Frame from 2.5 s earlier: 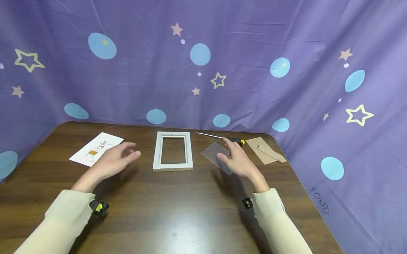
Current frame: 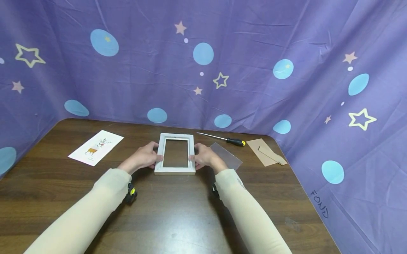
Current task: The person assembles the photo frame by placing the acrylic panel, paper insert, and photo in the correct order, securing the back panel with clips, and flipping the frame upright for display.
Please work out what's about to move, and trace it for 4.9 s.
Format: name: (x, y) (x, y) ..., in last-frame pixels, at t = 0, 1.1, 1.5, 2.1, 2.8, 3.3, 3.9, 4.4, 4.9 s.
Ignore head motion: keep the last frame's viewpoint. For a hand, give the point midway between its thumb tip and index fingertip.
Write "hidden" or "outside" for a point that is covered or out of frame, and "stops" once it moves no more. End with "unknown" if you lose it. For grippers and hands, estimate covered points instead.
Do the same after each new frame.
white photo frame: (176, 153) (179, 161) (180, 164) (180, 168) (180, 173) stops
left hand: (156, 152) (159, 160) (159, 162) (159, 167) (159, 172) stops
right hand: (186, 153) (190, 161) (190, 164) (191, 168) (191, 174) (191, 174) (212, 153) (220, 155) (221, 157)

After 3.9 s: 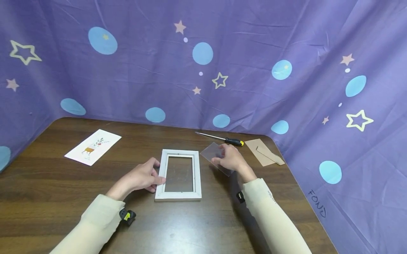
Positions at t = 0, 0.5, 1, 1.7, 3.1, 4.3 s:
right hand: (211, 153) (218, 155) (219, 157) (222, 157) stops

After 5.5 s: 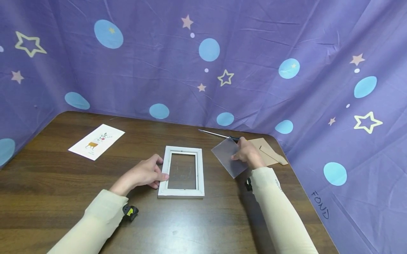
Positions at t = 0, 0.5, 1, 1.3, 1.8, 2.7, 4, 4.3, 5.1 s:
clear acrylic panel: (231, 157) (232, 155) (221, 148) (210, 148) (197, 154) (183, 166) (183, 169) stops
right hand: (231, 152) (232, 149) (222, 144) (211, 146) (198, 152) (188, 161) stops

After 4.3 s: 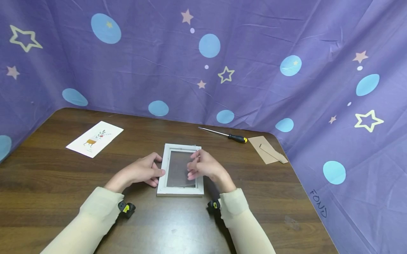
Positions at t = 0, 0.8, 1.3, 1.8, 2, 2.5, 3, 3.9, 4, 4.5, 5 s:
right hand: (184, 163) (186, 160) (187, 159) (187, 159) (187, 159) (186, 165) (187, 160) (195, 158) (196, 158) stops

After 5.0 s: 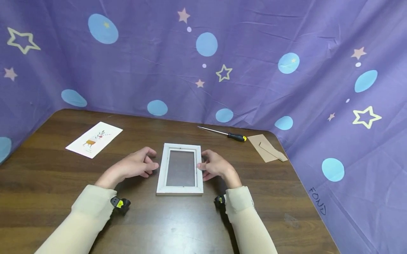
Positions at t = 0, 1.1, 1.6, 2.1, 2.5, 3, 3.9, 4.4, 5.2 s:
white card with deer picture: (95, 140) (103, 136) (108, 139) (111, 140) (111, 134) (105, 131) (108, 131) (135, 136) (165, 151)
left hand: (152, 160) (105, 140) (110, 140) (109, 140) (102, 135) (96, 130) (93, 119) (122, 127) (152, 143)

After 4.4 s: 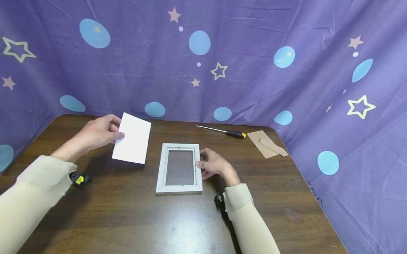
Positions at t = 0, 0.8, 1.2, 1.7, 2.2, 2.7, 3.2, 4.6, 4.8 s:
white card with deer picture: (132, 138) (162, 152) (170, 159) (174, 165) (177, 165) stops
left hand: (118, 130) (149, 144) (156, 150) (161, 155) (162, 153) (167, 157) (168, 159) (165, 155) (162, 153)

